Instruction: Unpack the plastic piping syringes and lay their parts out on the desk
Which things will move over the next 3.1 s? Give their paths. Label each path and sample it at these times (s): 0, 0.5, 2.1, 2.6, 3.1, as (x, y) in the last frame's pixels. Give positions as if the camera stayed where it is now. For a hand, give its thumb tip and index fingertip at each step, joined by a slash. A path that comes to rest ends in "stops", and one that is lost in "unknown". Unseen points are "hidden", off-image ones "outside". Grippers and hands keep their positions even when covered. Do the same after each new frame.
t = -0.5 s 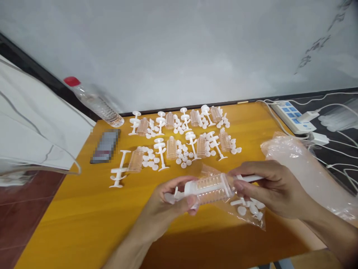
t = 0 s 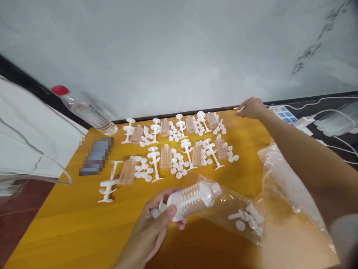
clear ribbed syringe barrel: (196, 200) (195, 195) (236, 119) (238, 118) (241, 119)
white syringe plunger with handle cap: (169, 208) (166, 203) (229, 120) (229, 123) (241, 121)
left hand: (175, 206)/(179, 195) (174, 201)/(178, 192) (235, 113)/(229, 115) (232, 118)/(227, 117) (227, 122)/(222, 121)
right hand: (239, 115)/(239, 114) (233, 116)/(237, 113) (237, 121)/(240, 126) (239, 122)/(242, 124) (250, 118)/(252, 122)

